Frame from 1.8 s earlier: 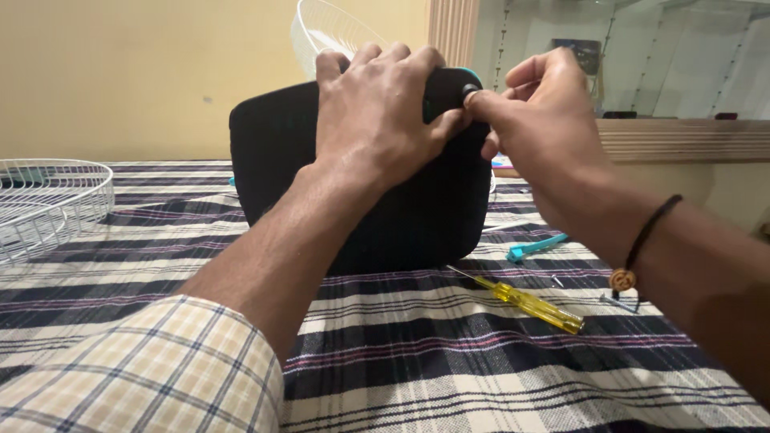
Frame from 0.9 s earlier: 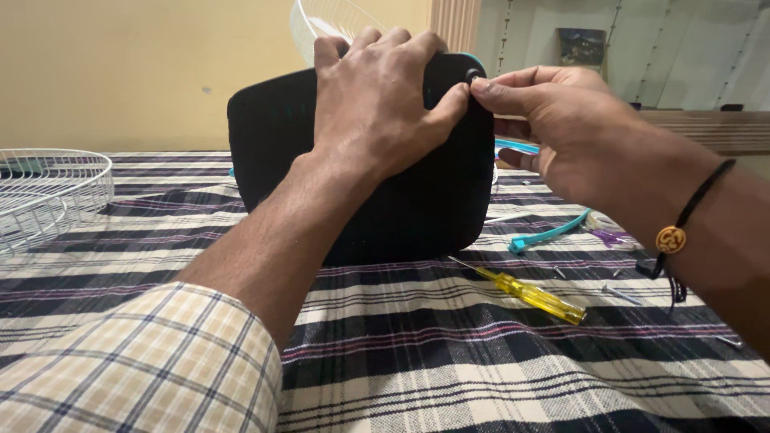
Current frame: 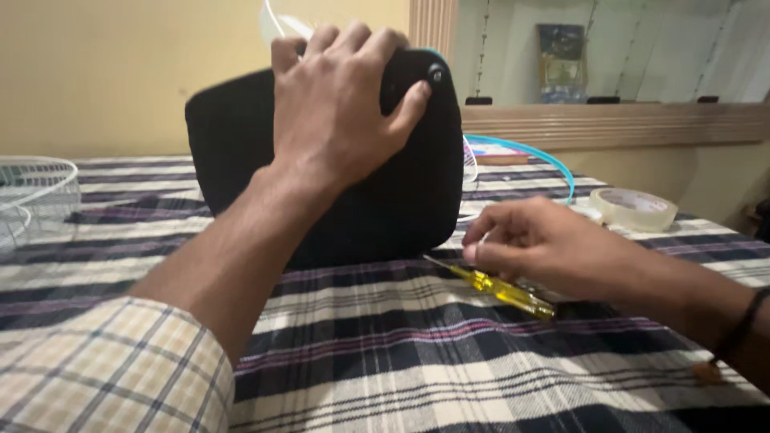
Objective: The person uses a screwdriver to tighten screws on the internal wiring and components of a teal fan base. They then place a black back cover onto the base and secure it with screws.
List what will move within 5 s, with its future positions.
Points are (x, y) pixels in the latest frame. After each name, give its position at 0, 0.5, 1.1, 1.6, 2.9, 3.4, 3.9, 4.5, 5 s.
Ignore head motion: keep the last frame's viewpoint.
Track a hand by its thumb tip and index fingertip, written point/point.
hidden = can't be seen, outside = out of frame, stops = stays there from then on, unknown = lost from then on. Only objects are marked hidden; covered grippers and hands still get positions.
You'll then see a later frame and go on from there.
yellow-handled screwdriver: (493, 286) (482, 257) (511, 116) (489, 93) (500, 104) (498, 103) (500, 99) (486, 105) (501, 85)
right hand: (454, 255)/(462, 254) (486, 270)/(487, 265) (504, 126)/(507, 109) (476, 102)/(477, 70) (491, 108)/(493, 94) (486, 106)/(488, 93) (486, 102)/(497, 94) (510, 97)/(509, 109) (502, 86)/(498, 51)

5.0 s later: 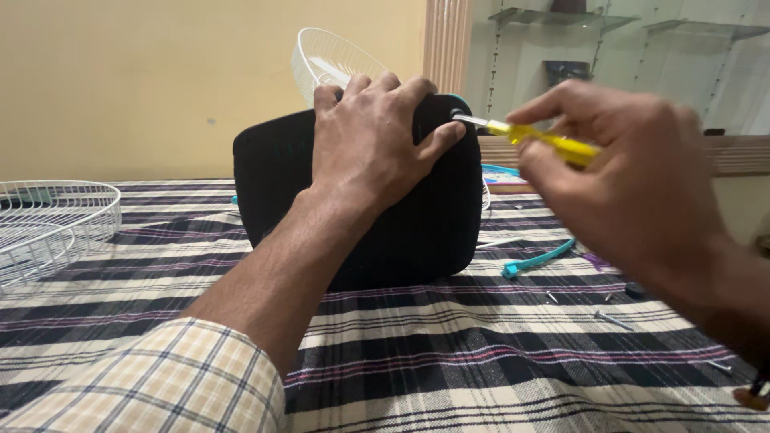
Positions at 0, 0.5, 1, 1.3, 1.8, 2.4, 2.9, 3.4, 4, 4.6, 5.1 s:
yellow-handled screwdriver: (527, 135) (525, 143) (523, 141) (512, 146) (504, 152) (524, 130) (526, 138) (523, 152) (527, 140) (523, 141) (513, 147)
right hand: (527, 135)/(524, 105) (527, 145)/(532, 129) (523, 138)/(532, 131) (511, 142)/(525, 146) (535, 142)/(556, 149) (520, 129)/(528, 119) (513, 131)/(527, 127) (546, 132)/(546, 155) (528, 133)/(530, 131) (510, 136)/(528, 129) (519, 123)/(522, 144)

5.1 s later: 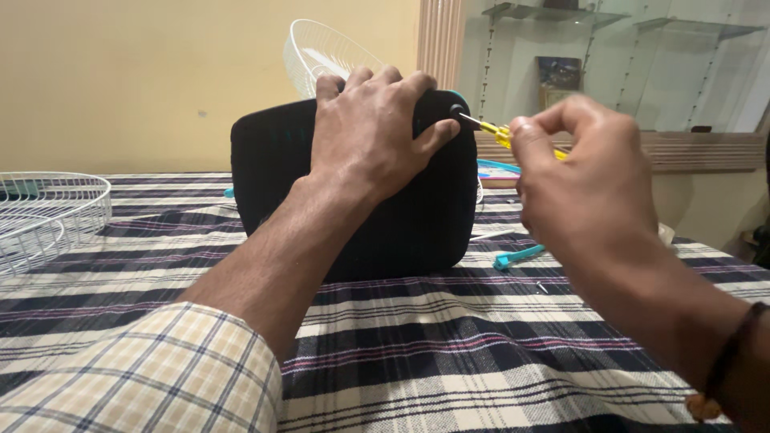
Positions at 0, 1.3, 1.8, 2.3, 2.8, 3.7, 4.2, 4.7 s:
yellow-handled screwdriver: (511, 137) (522, 131) (521, 134) (519, 148) (543, 119) (526, 131) (520, 133) (514, 141)
right hand: (518, 113)/(521, 134) (523, 135)/(527, 117) (516, 134)/(525, 126) (541, 140)/(532, 157) (548, 121)/(547, 120) (526, 141)/(535, 126) (518, 135)/(537, 129) (541, 136)/(536, 154)

